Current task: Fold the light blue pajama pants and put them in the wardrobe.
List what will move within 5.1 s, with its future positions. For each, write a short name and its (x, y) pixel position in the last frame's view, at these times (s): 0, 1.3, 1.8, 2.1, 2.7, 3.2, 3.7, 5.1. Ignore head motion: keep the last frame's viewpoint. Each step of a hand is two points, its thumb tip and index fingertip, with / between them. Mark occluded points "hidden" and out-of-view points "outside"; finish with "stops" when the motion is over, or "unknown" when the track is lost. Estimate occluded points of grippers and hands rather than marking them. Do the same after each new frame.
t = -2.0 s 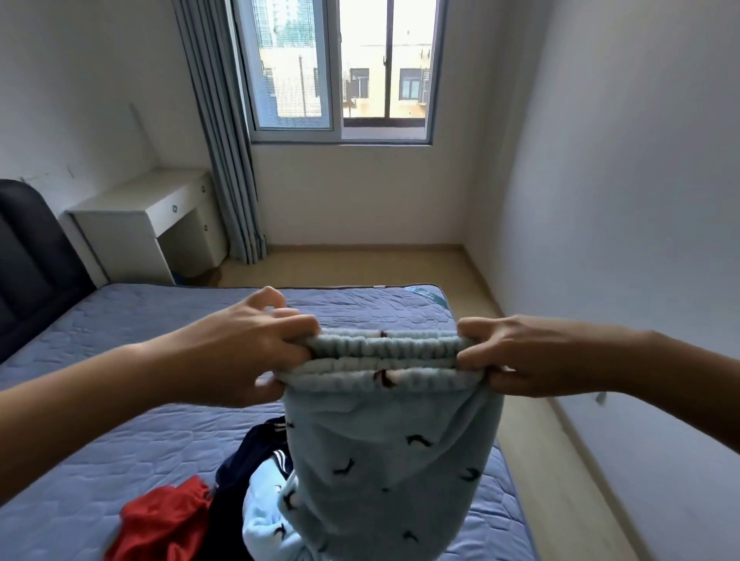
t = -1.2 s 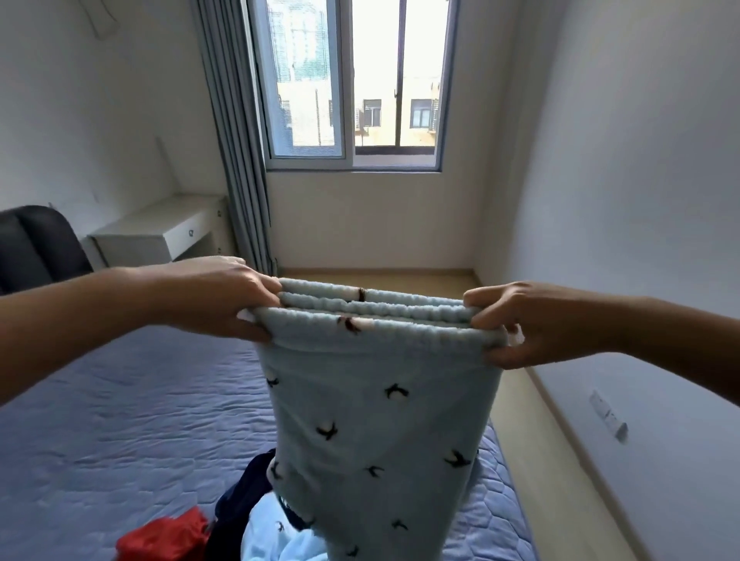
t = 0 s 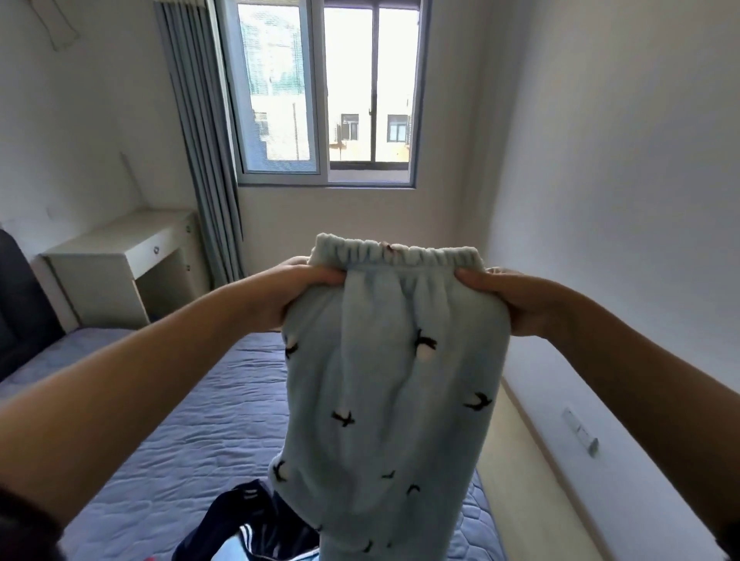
light blue patterned pajama pants: (387, 399) (443, 480) outside outside outside (419, 529) (409, 535) (444, 420)
left hand: (348, 281)/(354, 282) (412, 437)/(410, 435) outside outside (423, 503)/(419, 510) (389, 457)/(388, 461) (386, 471)/(377, 482) (423, 455)/(423, 451)
right hand: (455, 280)/(440, 297) (521, 432)/(505, 420) outside outside (488, 510)/(483, 512) (434, 467)/(434, 471) (427, 478)/(429, 491) (475, 446)/(465, 430)

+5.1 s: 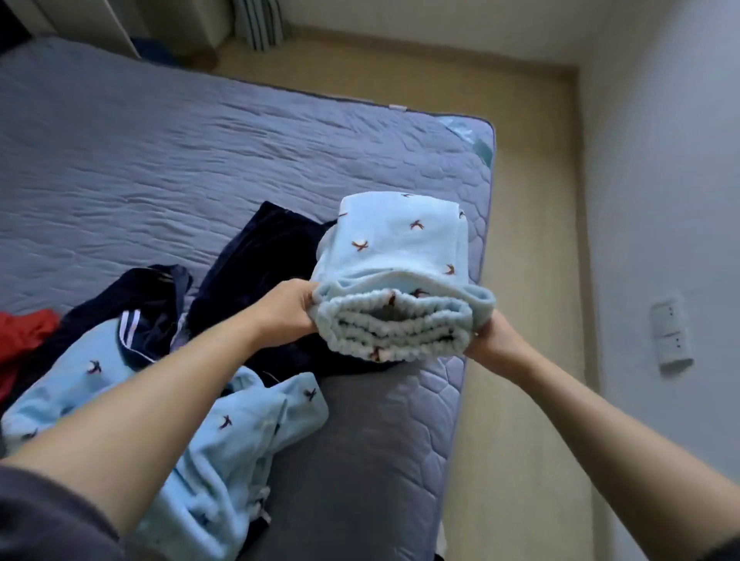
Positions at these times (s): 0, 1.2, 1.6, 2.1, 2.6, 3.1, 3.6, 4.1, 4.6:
light blue patterned pajama pants: (399, 278) (400, 394) (393, 394) (390, 402) (344, 539) (345, 523) (344, 531) outside hidden
left hand: (330, 324)/(335, 318) (376, 352)/(380, 354) (359, 352)/(350, 348) (375, 367)/(363, 361) (276, 484)/(259, 476) (344, 524)/(345, 475) (310, 505)/(279, 479) outside/(279, 541) unknown
right hand: (437, 341)/(434, 308) (434, 384)/(435, 379) (425, 372)/(446, 367) (424, 379)/(430, 381) (416, 518)/(437, 503) (358, 517)/(364, 477) (385, 519)/(419, 485) outside unknown

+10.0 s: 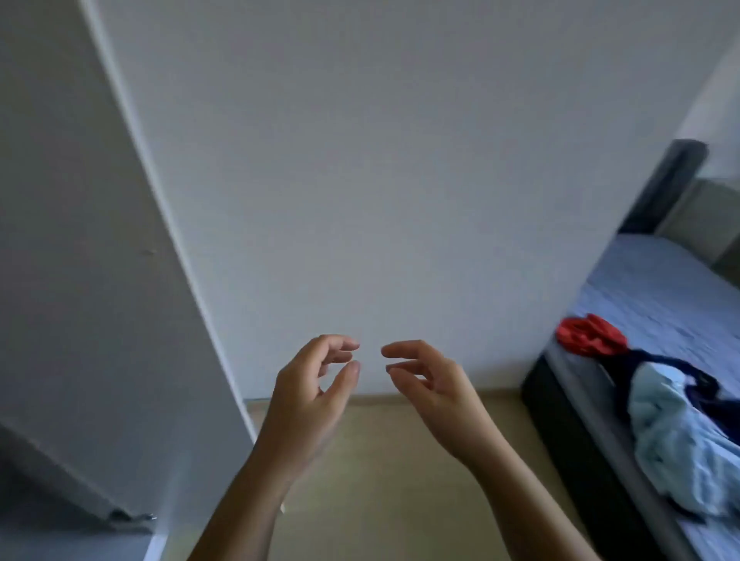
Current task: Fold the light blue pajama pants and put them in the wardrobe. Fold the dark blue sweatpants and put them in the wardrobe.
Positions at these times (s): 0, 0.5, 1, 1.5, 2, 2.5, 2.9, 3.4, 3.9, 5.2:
dark blue sweatpants with white stripes: (647, 368) (647, 368) (647, 368) (647, 368) (647, 368) (664, 381) (723, 367) outside outside outside
left hand: (354, 365)/(362, 352) (648, 351)/(656, 351) outside outside (691, 379)/(694, 382) (663, 372)/(677, 374) (710, 372)/(716, 361) outside outside outside
right hand: (391, 369)/(379, 354) (687, 367)/(680, 351) outside outside (737, 426)/(728, 423) (680, 399)/(680, 400) outside outside outside outside

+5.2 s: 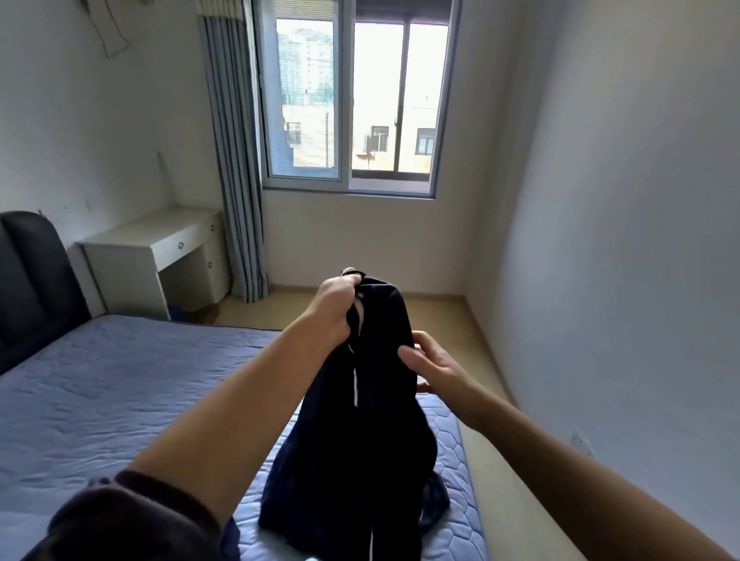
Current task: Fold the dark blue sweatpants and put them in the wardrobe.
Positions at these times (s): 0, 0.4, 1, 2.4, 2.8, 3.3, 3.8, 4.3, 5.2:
dark blue sweatpants with white stripes: (376, 405) (374, 400) (393, 478) (389, 321) (381, 387) (380, 380) (382, 391) (383, 399) (373, 420)
left hand: (361, 278)/(369, 282) (363, 278)/(365, 283) (365, 376)/(369, 366) (283, 189)/(283, 203) (284, 265)/(301, 266) (306, 226)/(324, 224) (307, 271)/(313, 256) (310, 283)/(317, 251) (348, 290)/(341, 304)
right hand: (393, 355)/(392, 345) (413, 357)/(408, 341) (392, 412)/(382, 400) (499, 180)/(478, 182) (490, 240)/(470, 245) (490, 232)/(476, 227) (470, 266)/(462, 254) (483, 271)/(484, 266) (411, 293)/(415, 301)

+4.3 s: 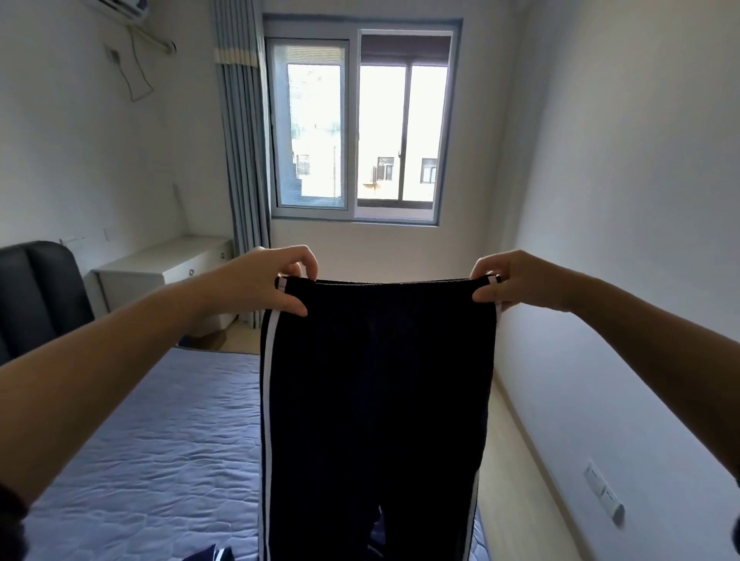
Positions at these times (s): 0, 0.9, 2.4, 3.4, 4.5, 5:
dark blue sweatpants with white stripes: (376, 422) (368, 443) (375, 560) (375, 374) (408, 306) (412, 339)
left hand: (309, 311)/(315, 281) (346, 317)/(340, 330) (392, 447)/(377, 410) (373, 208)/(363, 211) (407, 146)/(394, 163) (410, 217)/(399, 223)
right hand: (472, 299)/(472, 294) (405, 320)/(410, 328) (386, 483)/(384, 456) (420, 220)/(413, 226) (452, 160)/(449, 180) (443, 221)/(444, 231)

